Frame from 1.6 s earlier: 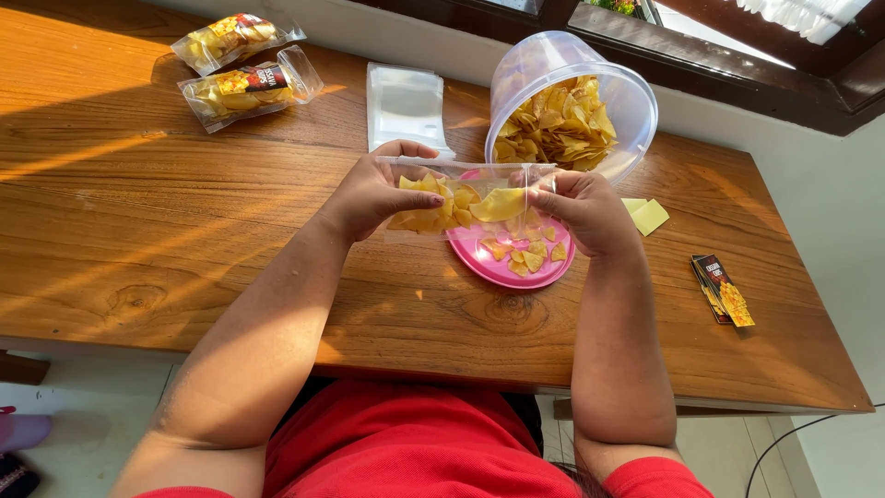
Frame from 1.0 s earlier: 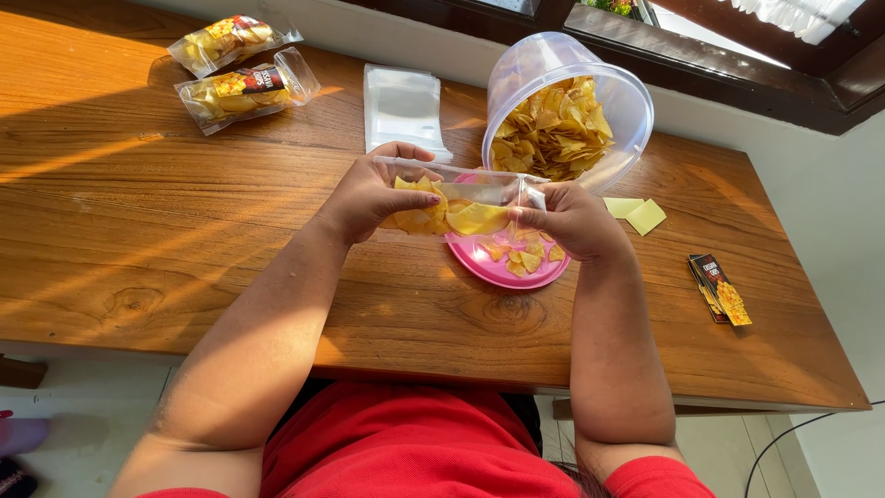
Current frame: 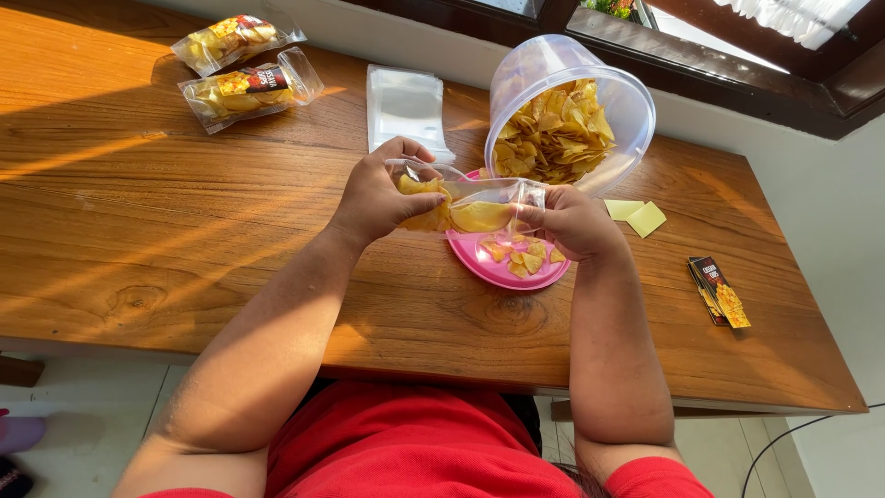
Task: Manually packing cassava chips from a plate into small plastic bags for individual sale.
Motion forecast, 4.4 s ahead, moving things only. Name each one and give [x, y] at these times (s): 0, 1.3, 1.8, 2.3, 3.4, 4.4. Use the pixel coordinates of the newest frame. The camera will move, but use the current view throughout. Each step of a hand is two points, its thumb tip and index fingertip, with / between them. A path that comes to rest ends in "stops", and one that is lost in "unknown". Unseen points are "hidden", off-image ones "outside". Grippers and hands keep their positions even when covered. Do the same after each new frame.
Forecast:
large yellow cassava chip: [480, 216] [462, 213] [461, 220] [459, 227] [457, 205] [446, 205]
left hand: [442, 206]/[430, 165] [429, 192]/[431, 158] [425, 210]/[437, 154] [436, 224]/[446, 161] [424, 191]/[416, 148] [435, 184]/[428, 143]
right hand: [509, 212]/[509, 212] [487, 209]/[499, 213] [490, 221]/[490, 218] [483, 227]/[494, 227] [484, 200]/[485, 197] [469, 233]/[478, 219]

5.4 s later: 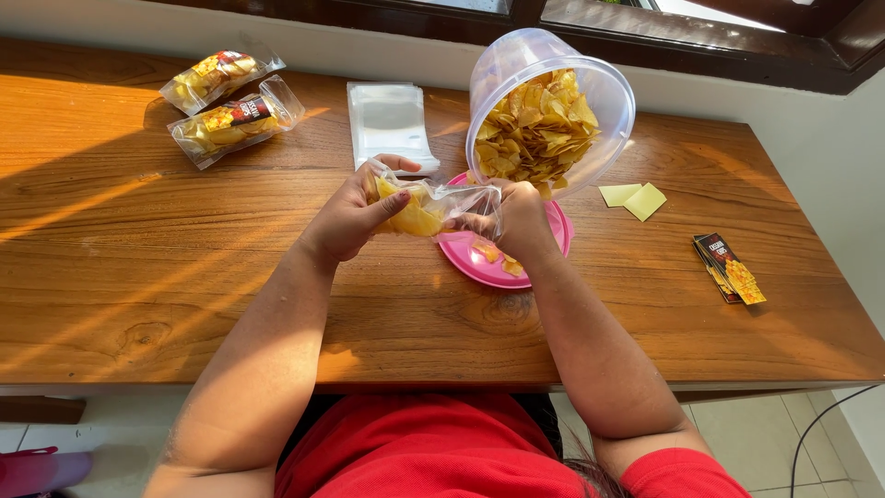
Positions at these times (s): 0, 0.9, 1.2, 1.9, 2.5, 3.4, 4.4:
left hand: [409, 194]/[413, 168] [401, 179]/[403, 164] [405, 183]/[409, 169] [401, 179]/[402, 160] [384, 161]/[391, 161] [392, 169]/[393, 163] [398, 173]/[395, 154]
right hand: [446, 230]/[462, 212] [473, 248]/[463, 221] [477, 261]/[468, 241] [444, 228]/[466, 233] [520, 183]/[464, 207] [441, 261]/[426, 223] [463, 230]/[453, 209]

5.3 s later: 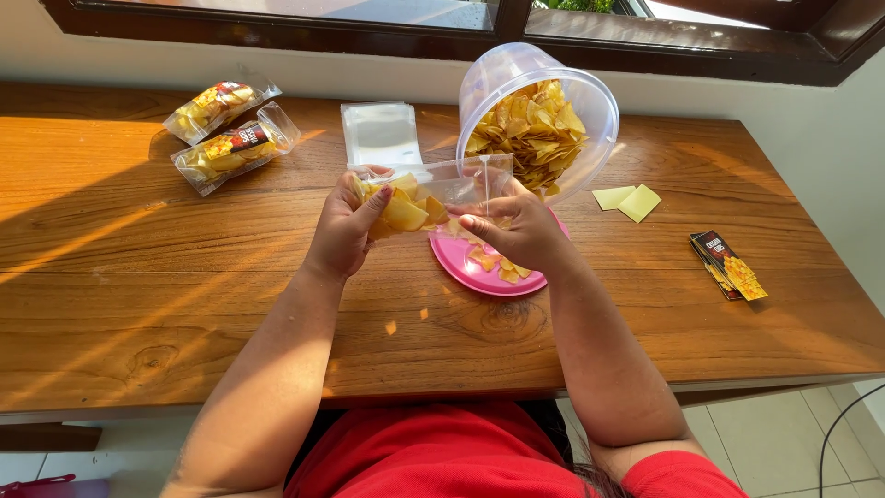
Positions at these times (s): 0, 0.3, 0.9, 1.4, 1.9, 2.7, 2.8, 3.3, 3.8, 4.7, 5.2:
clear plastic bag of chips: [429, 196] [433, 206] [442, 200] [410, 160] [402, 146] [402, 150] stops
left hand: [389, 188]/[386, 173] [398, 195]/[395, 176] [418, 225]/[422, 200] [392, 182]/[387, 161] [384, 172]/[382, 160] [384, 175]/[384, 163] stops
right hand: [468, 225]/[461, 210] [456, 244]/[446, 228] [486, 200]/[488, 207] [555, 170]/[553, 193] [541, 170]/[541, 156] [561, 175]/[560, 146] [556, 170]/[555, 141] [544, 164]/[539, 146] [527, 159]/[537, 137] [509, 213]/[510, 198] [517, 216]/[514, 206]

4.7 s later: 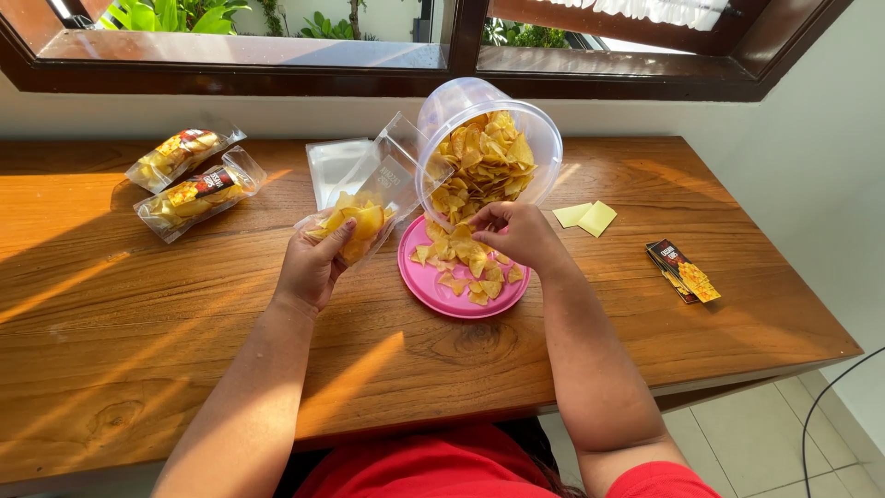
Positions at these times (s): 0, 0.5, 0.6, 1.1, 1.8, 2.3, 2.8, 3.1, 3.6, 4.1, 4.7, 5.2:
clear plastic bag of chips: [371, 195] [369, 193] [368, 193] [368, 192] [367, 190] [372, 195] [373, 195] [376, 196] [376, 195] [388, 201] [406, 217] [411, 246]
large yellow cassava chip: hidden hidden hidden hidden hidden hidden hidden hidden [464, 240] [466, 242] [496, 195] [442, 246]
left hand: [352, 219]/[351, 205] [350, 219]/[349, 205] [351, 217]/[350, 203] [351, 219]/[350, 204] [350, 215]/[351, 201] [356, 219]/[355, 206] [354, 221]/[353, 207] [353, 221]/[352, 207] [353, 220]/[352, 207] [361, 224]/[361, 206] [372, 243]/[370, 220] [396, 261]/[392, 236]
right hand: [473, 241]/[473, 226] [481, 242]/[478, 233] [484, 248]/[478, 243] [473, 251]/[479, 243] [492, 227]/[481, 229] [504, 194]/[505, 174] [506, 184]/[503, 156] [464, 233]/[462, 232] [470, 271]/[480, 252] [486, 241]/[486, 222] [525, 198]/[527, 188] [463, 244]/[475, 236]

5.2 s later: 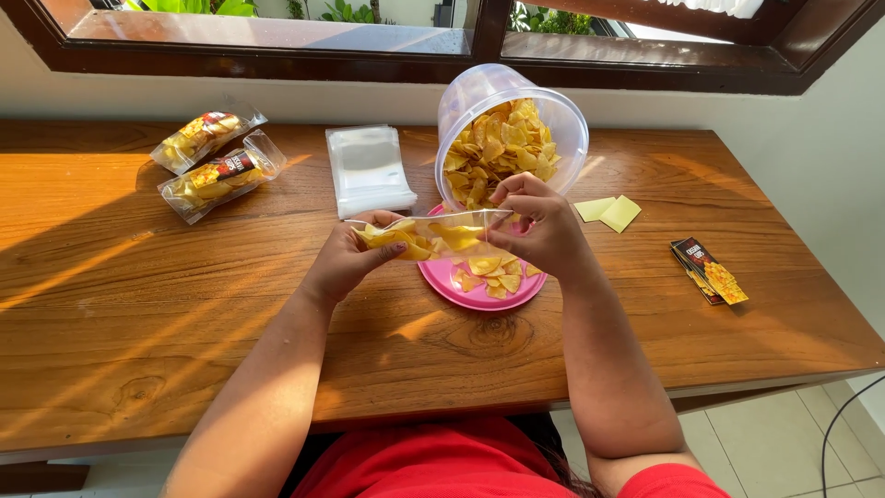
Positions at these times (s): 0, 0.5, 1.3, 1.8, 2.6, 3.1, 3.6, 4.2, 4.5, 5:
clear plastic bag of chips: [429, 235] [421, 226] [421, 234] [428, 238] [431, 246] [424, 241] [423, 243] [417, 234] [378, 207] [394, 207]
large yellow cassava chip: [460, 237] [434, 226] [422, 242] [420, 245] [418, 255] hidden hidden hidden hidden hidden
pale round cassava chip: hidden hidden hidden hidden hidden hidden hidden [488, 264] [488, 264] [486, 243]
left hand: [413, 249]/[410, 224] [402, 236]/[397, 213] [410, 248]/[407, 229] [410, 248]/[413, 227] [429, 274]/[422, 229] [411, 253]/[404, 220] [409, 251]/[403, 217] [406, 243]/[396, 217] [373, 213]/[359, 192] [379, 216]/[367, 194]
right hand: [483, 235]/[494, 227] [473, 231]/[474, 224] [460, 232]/[463, 225] [468, 248]/[470, 242] [462, 247]/[462, 246] [470, 233]/[451, 226] [465, 230]/[436, 232] [495, 254]/[486, 220] [494, 277]/[495, 245] [491, 254]/[492, 243]

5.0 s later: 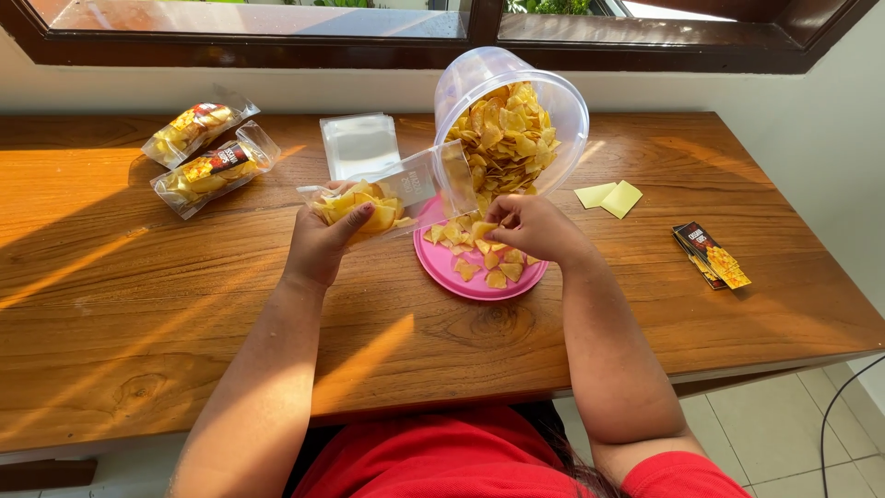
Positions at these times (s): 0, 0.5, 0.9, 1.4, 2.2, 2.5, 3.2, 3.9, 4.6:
clear plastic bag of chips: [390, 195] [408, 207] [409, 212] [409, 217] [420, 228] [417, 226] [422, 230] [419, 230] [404, 213]
pale round cassava chip: [484, 230] [488, 199] [469, 213] [477, 221] [456, 222] [461, 220] [448, 228] [443, 226] [478, 205]
left hand: [374, 205]/[362, 182] [389, 216]/[376, 191] [389, 219]/[378, 192] [392, 219]/[380, 195] [413, 254]/[398, 206] [408, 250]/[392, 205] [413, 242]/[390, 208] [404, 222]/[396, 202] [380, 205]/[378, 190]
right hand: [490, 241]/[490, 230] [496, 206]/[494, 188] [493, 217]/[489, 204] [488, 239]/[488, 218] [464, 241]/[465, 242] [465, 238]/[465, 240] [453, 249]/[449, 242] [443, 255]/[451, 245] [466, 223]/[472, 207]

